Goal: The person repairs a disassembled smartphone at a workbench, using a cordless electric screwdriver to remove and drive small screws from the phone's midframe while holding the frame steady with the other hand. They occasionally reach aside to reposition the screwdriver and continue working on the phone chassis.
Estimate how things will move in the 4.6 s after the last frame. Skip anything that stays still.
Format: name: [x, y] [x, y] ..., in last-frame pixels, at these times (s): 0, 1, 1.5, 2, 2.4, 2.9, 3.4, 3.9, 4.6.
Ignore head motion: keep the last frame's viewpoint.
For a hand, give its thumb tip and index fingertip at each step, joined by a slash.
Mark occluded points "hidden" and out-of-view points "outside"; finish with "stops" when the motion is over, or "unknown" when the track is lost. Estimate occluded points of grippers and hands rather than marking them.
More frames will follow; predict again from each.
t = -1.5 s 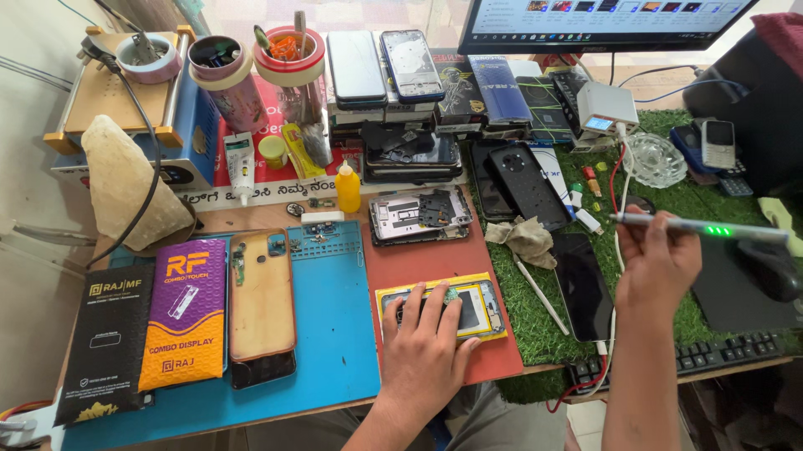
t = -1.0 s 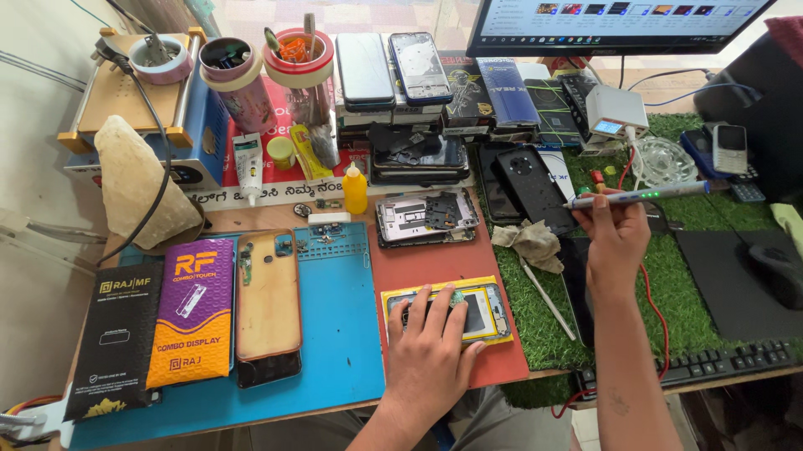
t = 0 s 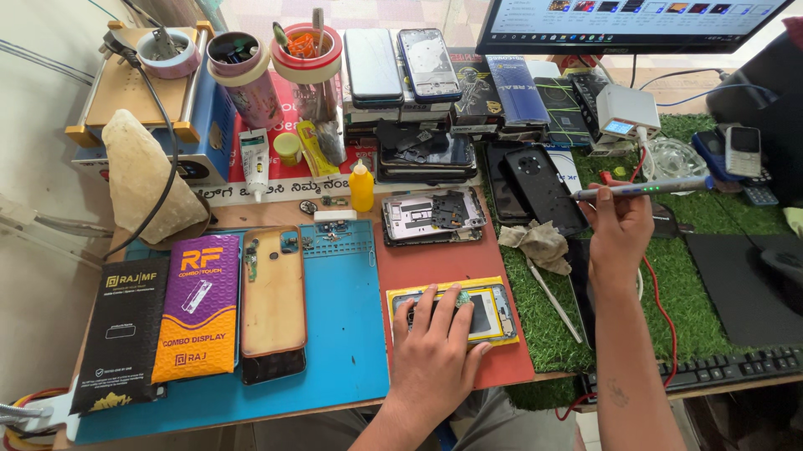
silver cordless electric screwdriver with blue cap: [645, 189] [597, 275] [593, 272] [554, 270] [559, 269] [550, 271] [679, 211] [654, 193] [653, 194]
left hand: [484, 346]/[463, 305] [484, 347]/[464, 305] [484, 346]/[463, 305] [483, 346]/[463, 305] [482, 345]/[464, 305] [478, 349]/[458, 304] [452, 351]/[428, 288] stops
right hand: [604, 190]/[609, 183] [560, 285]/[571, 263] [556, 283]/[564, 261] [527, 288]/[531, 269] [527, 289]/[531, 274] [520, 294]/[522, 280] [630, 210]/[640, 205] [613, 196]/[625, 192] [614, 196]/[624, 192]

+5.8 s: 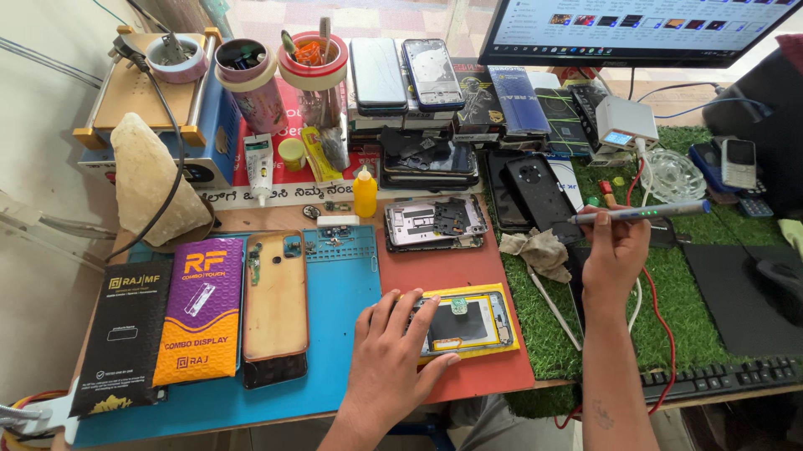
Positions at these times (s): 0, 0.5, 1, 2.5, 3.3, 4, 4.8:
silver cordless electric screwdriver with blue cap: [641, 212] [636, 216] [658, 218] [666, 220] [571, 278] stops
right hand: [602, 216]/[611, 209] [598, 218]/[610, 205] [624, 219]/[633, 201] [624, 215]/[637, 212] [530, 286]/[550, 265] stops

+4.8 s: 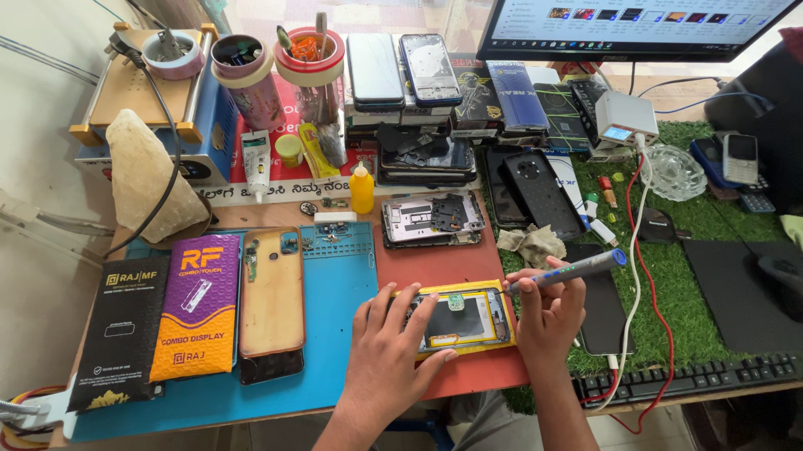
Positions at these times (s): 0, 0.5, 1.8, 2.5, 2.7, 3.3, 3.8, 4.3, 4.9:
silver cordless electric screwdriver with blue cap: [567, 272] [582, 276] [589, 278] [583, 280] [591, 280] [568, 278] [532, 262] [531, 256] [527, 253]
left hand: [452, 352]/[430, 294] [489, 316]/[489, 288] [492, 303]/[487, 297] [491, 304]/[485, 297] [493, 311]/[484, 288] [493, 317]/[479, 292] stops
right hand: [523, 281]/[547, 261] [542, 282]/[561, 266] [555, 284]/[565, 268] [551, 285]/[559, 265] [554, 284]/[568, 260] [528, 283]/[552, 255] [507, 276]/[517, 254] [506, 274]/[512, 257] [509, 274]/[510, 261]

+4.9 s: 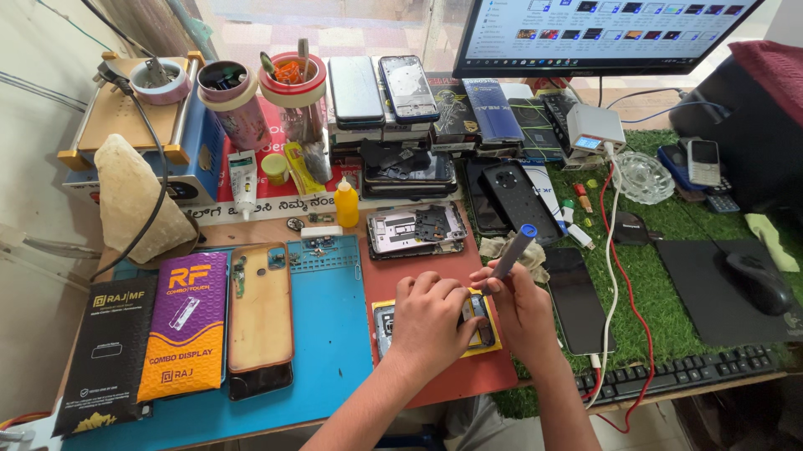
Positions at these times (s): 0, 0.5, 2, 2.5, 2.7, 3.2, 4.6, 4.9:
silver cordless electric screwdriver with blue cap: [509, 258] [634, 237] [611, 224] [621, 228] [619, 228] [620, 227] [491, 293] [492, 292]
left hand: [477, 322]/[462, 297] [455, 353]/[436, 298] [426, 371]/[408, 315] [427, 371]/[408, 315] [427, 370]/[408, 315] [427, 370]/[410, 315] [406, 341]/[403, 328] [410, 342]/[403, 329]
right hand: [494, 279]/[494, 267] [602, 246]/[611, 238] [597, 245]/[594, 240] [588, 230]/[600, 226] [587, 229]/[598, 226] [587, 227]/[597, 226] [466, 305]/[469, 295] [467, 307]/[469, 295]

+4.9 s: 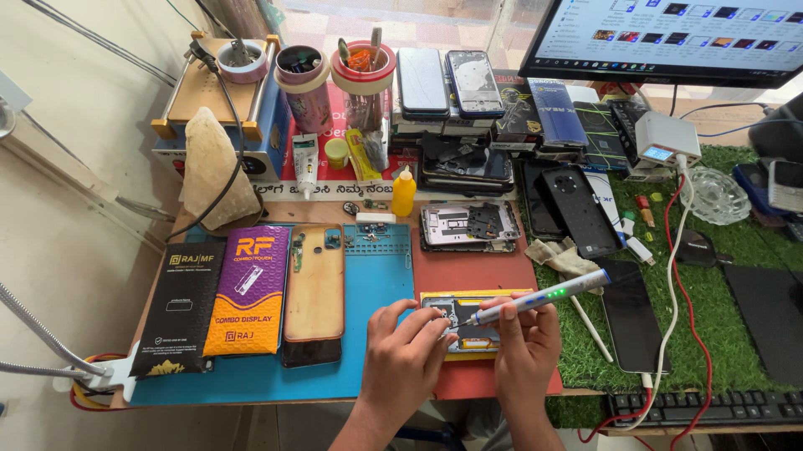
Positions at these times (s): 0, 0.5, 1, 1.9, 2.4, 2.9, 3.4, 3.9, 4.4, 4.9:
silver cordless electric screwdriver with blue cap: [538, 298] [536, 301] [539, 301] [535, 302] [509, 302] [497, 300] [494, 291] [498, 291] [549, 280] [721, 257]
left hand: [450, 337]/[444, 323] [449, 335]/[443, 325] [449, 334]/[441, 326] [462, 352]/[439, 310] [468, 359]/[425, 293] [469, 356]/[433, 292] [471, 362]/[425, 286] [470, 364]/[426, 287] [469, 359]/[431, 288] [462, 360]/[432, 291]
right hand: [510, 309]/[513, 298] [507, 311]/[511, 298] [507, 312]/[511, 299] [496, 313]/[509, 288] [475, 315]/[487, 290] [469, 315]/[478, 291] [467, 312]/[474, 294] [468, 313]/[474, 297] [513, 298]/[516, 280] [676, 250]/[692, 246]

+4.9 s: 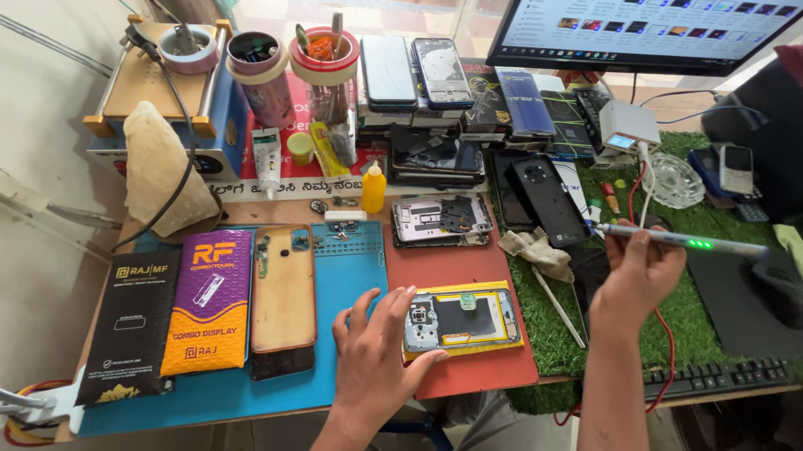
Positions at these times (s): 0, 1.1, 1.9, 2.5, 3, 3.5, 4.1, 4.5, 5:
silver cordless electric screwdriver with blue cap: [680, 239] [662, 224] [495, 273] [494, 278] [495, 279] [494, 279] [457, 293] [449, 293] [443, 296]
right hand: [640, 234]/[654, 230] [618, 222]/[629, 219] [466, 293]/[471, 277] [465, 297]/[470, 282] [468, 297]/[472, 282] [466, 298]/[472, 283] [434, 319]/[438, 296] [430, 320]/[429, 302] [431, 320]/[426, 302]

